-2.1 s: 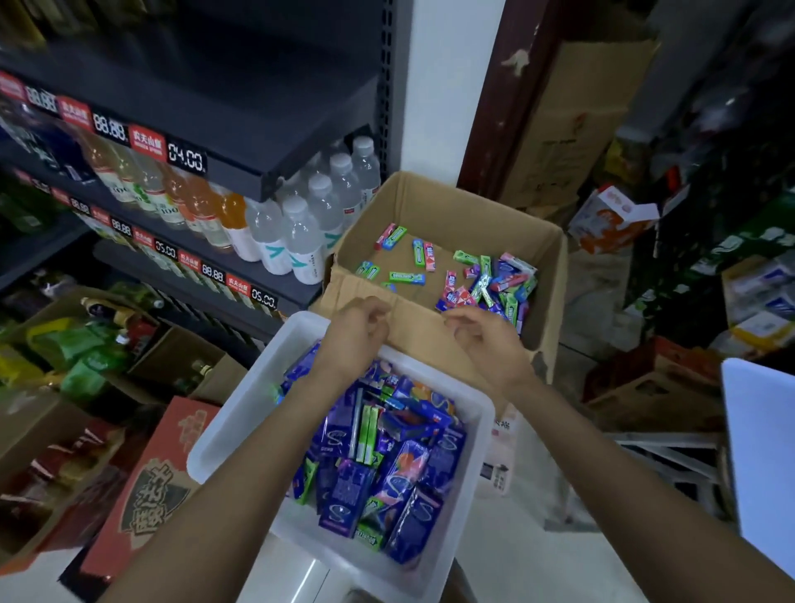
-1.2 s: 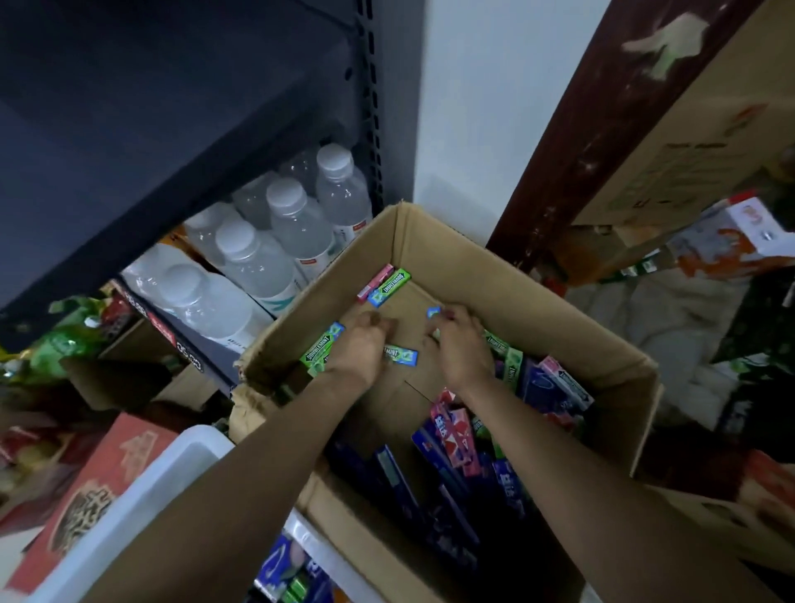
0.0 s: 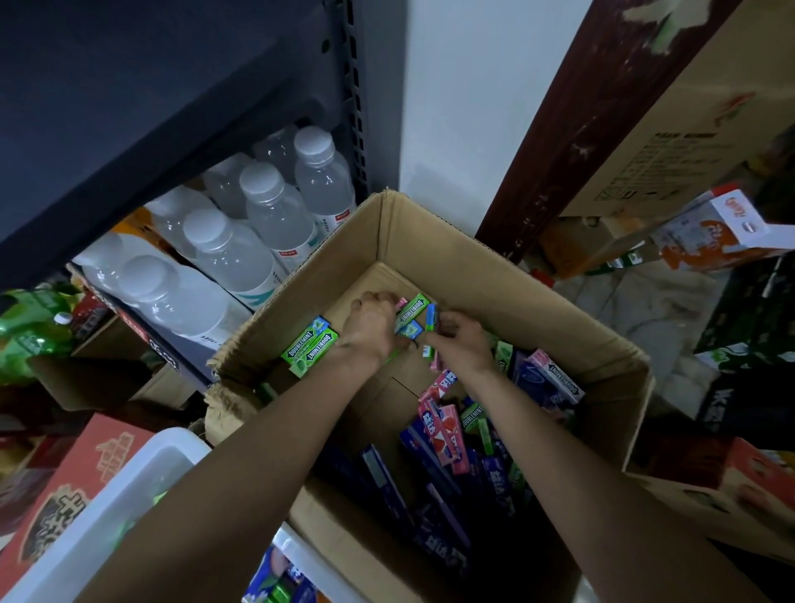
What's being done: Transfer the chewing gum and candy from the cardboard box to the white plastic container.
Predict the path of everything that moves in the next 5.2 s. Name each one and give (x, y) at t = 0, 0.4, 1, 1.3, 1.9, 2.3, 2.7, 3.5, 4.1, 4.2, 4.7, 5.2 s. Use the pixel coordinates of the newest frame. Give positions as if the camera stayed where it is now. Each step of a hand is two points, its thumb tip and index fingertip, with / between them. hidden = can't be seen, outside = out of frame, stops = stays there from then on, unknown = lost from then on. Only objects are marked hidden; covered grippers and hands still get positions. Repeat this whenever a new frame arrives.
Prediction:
bunch of green, blue and pink gum sticks: (416, 323) (420, 347) (409, 351) (296, 471) outside outside outside hidden hidden hidden hidden hidden
handful of pink, blue and green gum sticks: hidden hidden hidden hidden hidden (455, 404) (455, 404) (447, 405) (434, 419) (432, 410) (414, 421) outside
left hand: (411, 341)/(389, 295) (405, 344)/(406, 331) (392, 351)/(374, 339) (264, 495)/(222, 486) outside/(94, 588) outside/(124, 585) (384, 436)/(393, 414) (424, 428)/(431, 385) (427, 454)/(431, 413) (422, 437)/(426, 405) (400, 416)/(389, 410) outside
right hand: (421, 336)/(420, 326) (421, 340)/(419, 329) (406, 347)/(410, 309) (282, 494)/(288, 439) outside/(143, 599) outside/(210, 592) (467, 456)/(464, 424) (472, 416)/(481, 371) (446, 440)/(444, 406) (457, 424)/(449, 402) (431, 426)/(434, 413) outside

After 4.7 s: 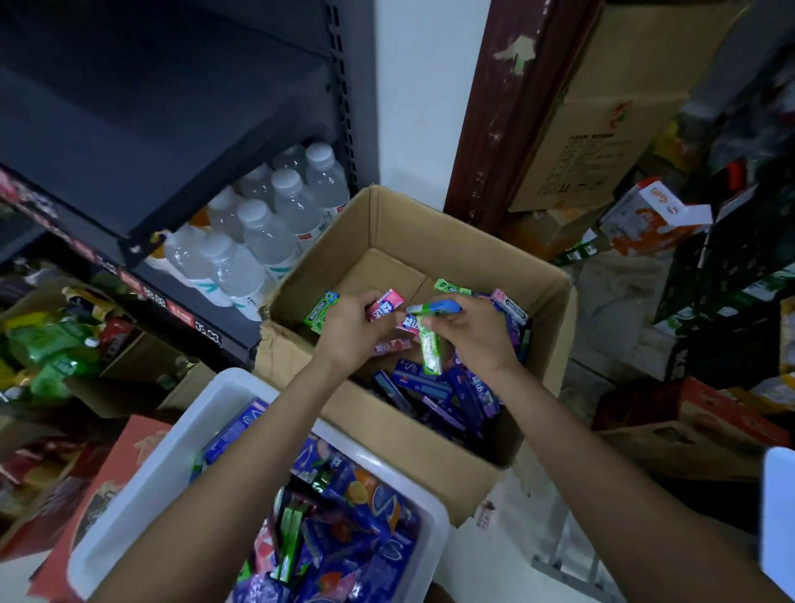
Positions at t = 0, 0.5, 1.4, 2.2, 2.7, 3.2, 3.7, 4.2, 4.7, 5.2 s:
handful of pink, blue and green gum sticks: (411, 323) (281, 547) hidden hidden hidden hidden hidden hidden hidden hidden
blue gum packet with green gum stick: hidden (454, 361) (454, 361) (464, 307) (437, 305) (413, 299) (304, 364) outside outside hidden
purple-blue gum packet: hidden hidden hidden hidden (465, 332) (452, 325) (367, 391) outside outside hidden
left hand: (401, 314)/(393, 315) (266, 539)/(260, 538) (319, 417)/(333, 397) (459, 300)/(449, 299) (423, 301)/(428, 303) (399, 296)/(400, 301) (277, 358)/(289, 346) outside/(251, 575) (256, 572)/(272, 536) (400, 322)/(392, 298)
right hand: (422, 318)/(424, 312) (289, 553)/(289, 553) (428, 444)/(412, 428) (482, 317)/(477, 301) (469, 331)/(469, 313) (445, 322)/(450, 306) (393, 348)/(399, 346) (328, 600)/(331, 573) (351, 569)/(354, 536) (449, 331)/(454, 315)

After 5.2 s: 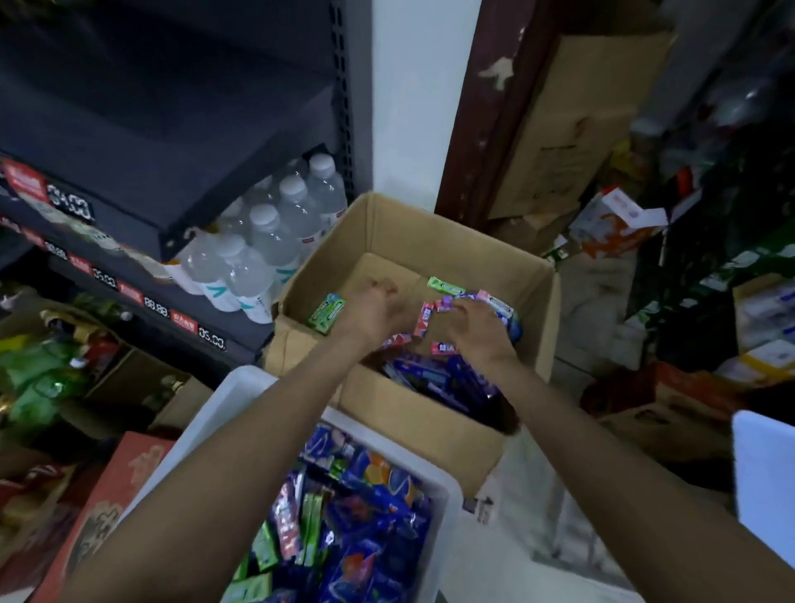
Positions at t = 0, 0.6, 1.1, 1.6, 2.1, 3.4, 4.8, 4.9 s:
bunch of pink, purple and green gum sticks: (430, 312) (433, 306) (415, 320) (417, 317) (412, 294) (283, 534) hidden hidden
bunch of green Doublemint gum sticks: (327, 312) (327, 312) (327, 312) (327, 312) (327, 312) (327, 312) (348, 323) (349, 326)
left hand: (404, 313)/(394, 293) (421, 320)/(412, 297) (400, 343)/(390, 327) (408, 324)/(387, 320) (401, 285)/(402, 289) (255, 426)/(260, 399) (294, 310)/(285, 290) (294, 311)/(285, 290)
right hand: (450, 318)/(452, 305) (457, 307)/(454, 284) (422, 320)/(438, 313) (433, 317)/(440, 315) (413, 298)/(413, 301) (351, 447)/(345, 423) (359, 339)/(337, 300) (360, 341)/(333, 302)

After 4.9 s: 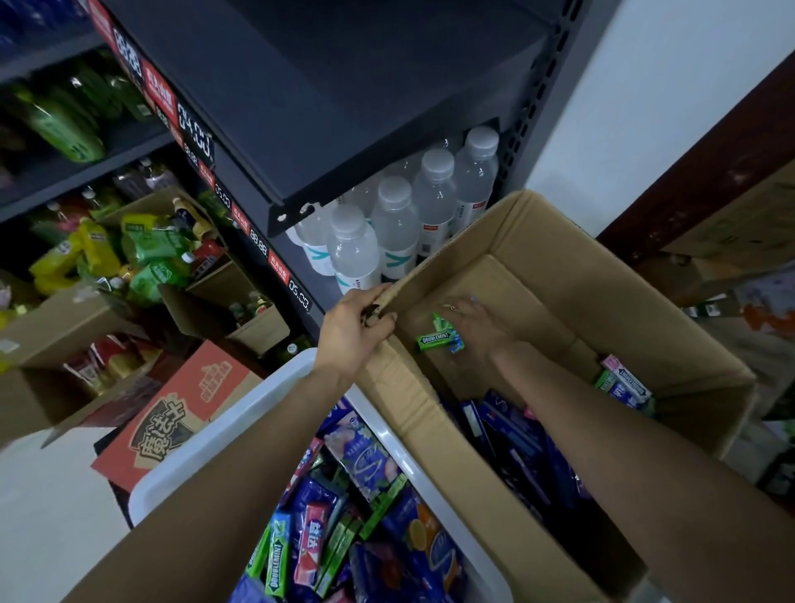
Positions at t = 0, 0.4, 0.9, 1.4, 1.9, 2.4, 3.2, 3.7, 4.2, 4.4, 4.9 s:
bunch of green Doublemint gum sticks: (441, 334) (445, 332) (458, 332) (450, 338) (441, 328) (474, 311) (334, 567) stops
small stack of green gum sticks: hidden hidden hidden hidden hidden (483, 382) (483, 382) (483, 382) (483, 382) (477, 367) (421, 333)
left hand: (392, 312)/(390, 283) (393, 310)/(389, 281) (393, 310)/(388, 281) (392, 310)/(389, 281) (393, 310)/(389, 280) (396, 313)/(382, 280) (278, 579)/(288, 469) (316, 489)/(330, 454) (416, 358)/(365, 297) (417, 349)/(369, 294) (413, 347)/(376, 293)
right hand: (448, 357)/(433, 301) (446, 345)/(462, 313) (461, 344)/(480, 335) (469, 355)/(458, 334) (452, 333)/(444, 311) (454, 310)/(471, 290) (322, 528)/(345, 468) (382, 522)/(397, 481) (500, 382)/(507, 351) (486, 372)/(486, 347) (417, 343)/(420, 327)

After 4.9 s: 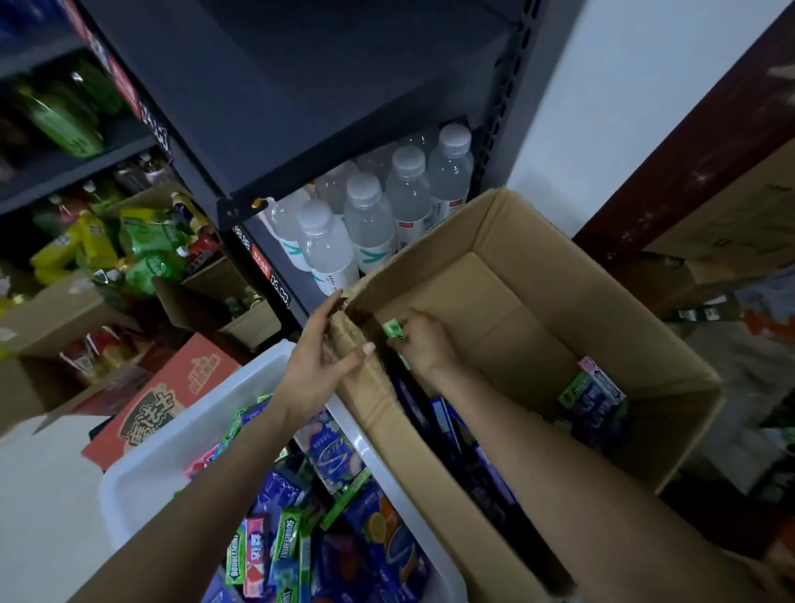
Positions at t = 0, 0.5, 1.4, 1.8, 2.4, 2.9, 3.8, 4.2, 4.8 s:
small stack of green gum sticks: (395, 329) (402, 324) (397, 330) (284, 487) (265, 593) hidden hidden hidden hidden
bunch of blue gum packets and pink sticks: hidden hidden hidden hidden hidden (504, 433) (516, 375) (523, 422) (523, 417)
left hand: (377, 343)/(344, 289) (377, 345)/(343, 292) (337, 361)/(319, 318) (267, 526)/(270, 446) (291, 496)/(307, 452) (494, 413)/(503, 386) (492, 381)/(474, 358) (511, 410)/(512, 418) (515, 399)/(519, 406)
right hand: (391, 339)/(396, 324) (406, 335)/(425, 321) (389, 349)/(413, 321) (294, 493)/(327, 455) (378, 528)/(382, 489) (515, 436)/(534, 403) (538, 380)/(544, 377) (556, 421)/(557, 418) (536, 426)/(535, 427)

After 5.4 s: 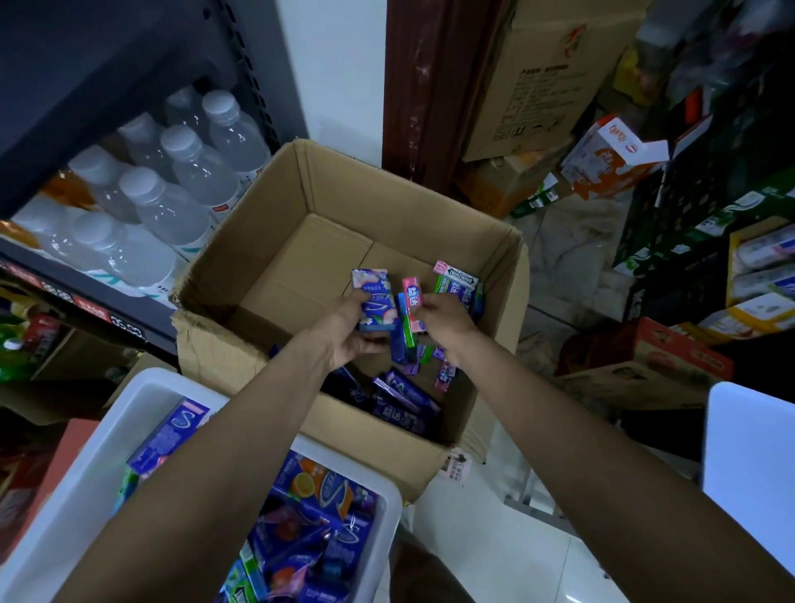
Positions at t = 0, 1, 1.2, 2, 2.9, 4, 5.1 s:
bunch of blue gum packets and pink sticks: (391, 307) outside outside outside hidden hidden hidden
bunch of white, purple and green gum sticks: (455, 283) (455, 283) (455, 283) (455, 283) (455, 283) (396, 271) (377, 283)
left hand: (373, 297)/(388, 302) (122, 581)/(140, 596) (117, 579)/(129, 581) outside/(186, 568) (370, 304)/(365, 267) (381, 271)/(373, 249) (362, 291)/(352, 282)
right hand: (414, 311)/(405, 313) (185, 587)/outside (215, 598)/(210, 600) outside/(262, 576) (404, 305)/(421, 280) (391, 288)/(405, 258) (404, 290)/(394, 280)

